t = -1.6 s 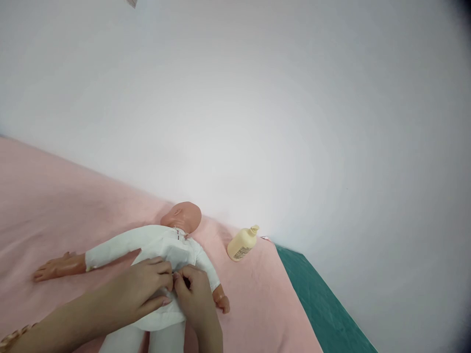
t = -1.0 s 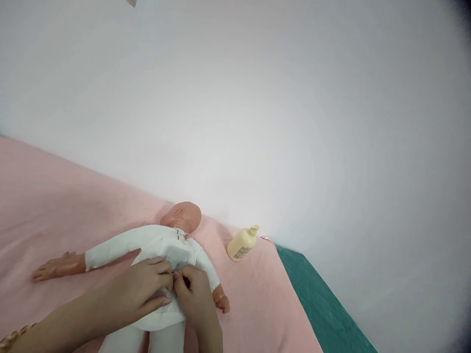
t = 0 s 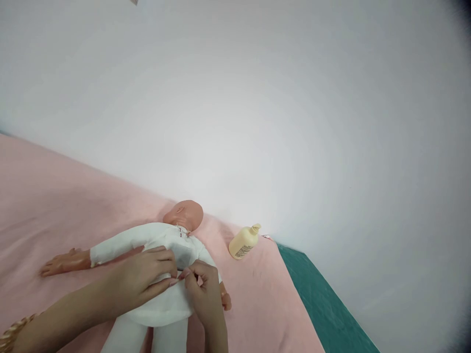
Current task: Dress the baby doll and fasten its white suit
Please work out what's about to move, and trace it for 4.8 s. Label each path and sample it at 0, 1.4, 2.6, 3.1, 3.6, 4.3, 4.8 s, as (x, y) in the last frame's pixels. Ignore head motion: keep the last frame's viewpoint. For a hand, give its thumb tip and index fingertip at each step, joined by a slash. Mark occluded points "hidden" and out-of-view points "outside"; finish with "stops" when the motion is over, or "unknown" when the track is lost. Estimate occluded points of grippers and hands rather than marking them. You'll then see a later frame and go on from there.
left hand: (176, 278)/(173, 287) (171, 277)/(166, 285) (175, 262)/(178, 242) (175, 262)/(179, 241) (174, 263)/(179, 242) stops
right hand: (187, 272)/(179, 287) (180, 270)/(172, 284) (177, 261)/(178, 244) (176, 261)/(179, 243) unknown

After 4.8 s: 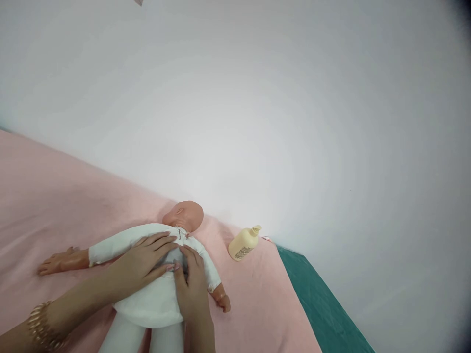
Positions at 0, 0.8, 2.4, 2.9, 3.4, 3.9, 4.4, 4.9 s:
left hand: (173, 263)/(180, 246) (172, 264)/(181, 246) (164, 304)/(160, 314) (166, 300)/(164, 308) (167, 297)/(164, 305) stops
right hand: (178, 263)/(178, 246) (180, 263)/(181, 246) (168, 298)/(162, 317) (171, 288)/(168, 311) (173, 284)/(168, 306) (173, 282)/(166, 302) stops

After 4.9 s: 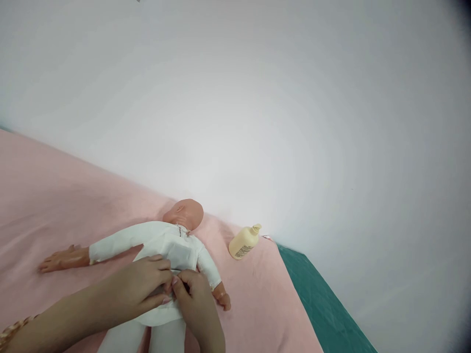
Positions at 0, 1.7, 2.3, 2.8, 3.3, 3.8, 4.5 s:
left hand: (168, 295)/(165, 299) (165, 303)/(157, 313) (168, 287)/(165, 298) (167, 285)/(168, 286) (169, 278)/(169, 280) (171, 262)/(181, 249) (173, 263)/(179, 241)
right hand: (175, 279)/(167, 298) (168, 298)/(179, 318) (172, 281)/(171, 304) (176, 273)/(165, 290) (180, 267)/(172, 280) (184, 262)/(178, 254) (178, 259)/(178, 242)

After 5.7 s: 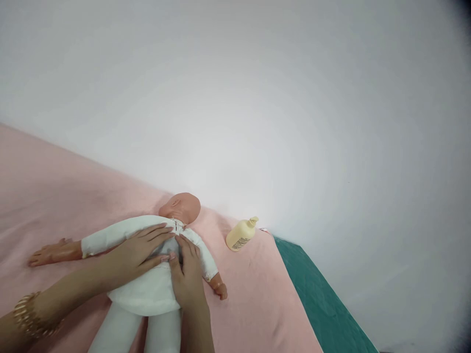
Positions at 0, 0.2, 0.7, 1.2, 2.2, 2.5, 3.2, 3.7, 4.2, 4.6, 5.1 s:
left hand: (167, 255)/(176, 234) (167, 255)/(176, 233) (168, 285)/(152, 301) (160, 288)/(146, 303) (165, 276)/(162, 287) (164, 276)/(161, 285) (163, 276)/(160, 284) (165, 275)/(161, 282) (165, 273)/(162, 279) (164, 273)/(163, 276) (164, 272)/(164, 275)
right hand: (172, 252)/(175, 235) (174, 252)/(176, 236) (161, 292)/(149, 313) (156, 299)/(148, 321) (170, 276)/(165, 293) (170, 275)/(164, 292) (172, 270)/(163, 283) (174, 267)/(168, 282) (173, 267)/(165, 280) (174, 268)/(166, 276) (178, 264)/(169, 270)

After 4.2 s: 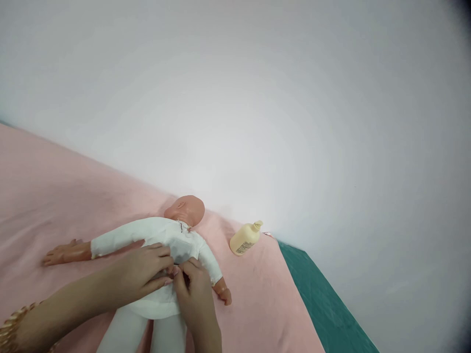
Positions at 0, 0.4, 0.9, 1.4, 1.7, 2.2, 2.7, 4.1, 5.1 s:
right hand: (178, 270)/(170, 283) (179, 271)/(171, 280) (182, 267)/(174, 273) (184, 263)/(174, 262) (184, 264)/(173, 263) (183, 266)/(172, 263) (183, 265)/(172, 265) (164, 312)/(176, 319) (175, 278)/(163, 281)

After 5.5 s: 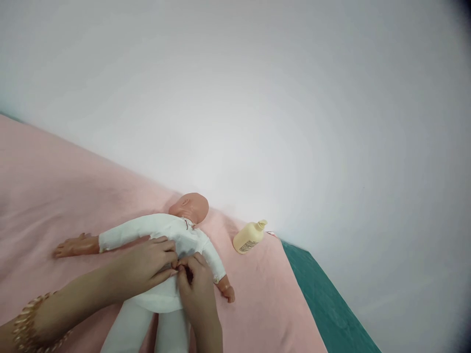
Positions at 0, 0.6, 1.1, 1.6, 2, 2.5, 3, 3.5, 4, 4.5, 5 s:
left hand: (175, 268)/(172, 275) (178, 255)/(181, 259) (176, 258)/(185, 251) (177, 259)/(185, 251) (176, 259)/(185, 250) (176, 259)/(186, 250) (176, 260)/(186, 251) (176, 259)/(187, 249) (177, 256)/(188, 242) stops
right hand: (183, 271)/(172, 272) (188, 262)/(180, 254) (183, 261)/(183, 244) (183, 261)/(183, 242) (183, 261)/(183, 242) (183, 261)/(184, 242) (183, 261)/(183, 242) (184, 260)/(184, 242) (187, 253)/(184, 242) stops

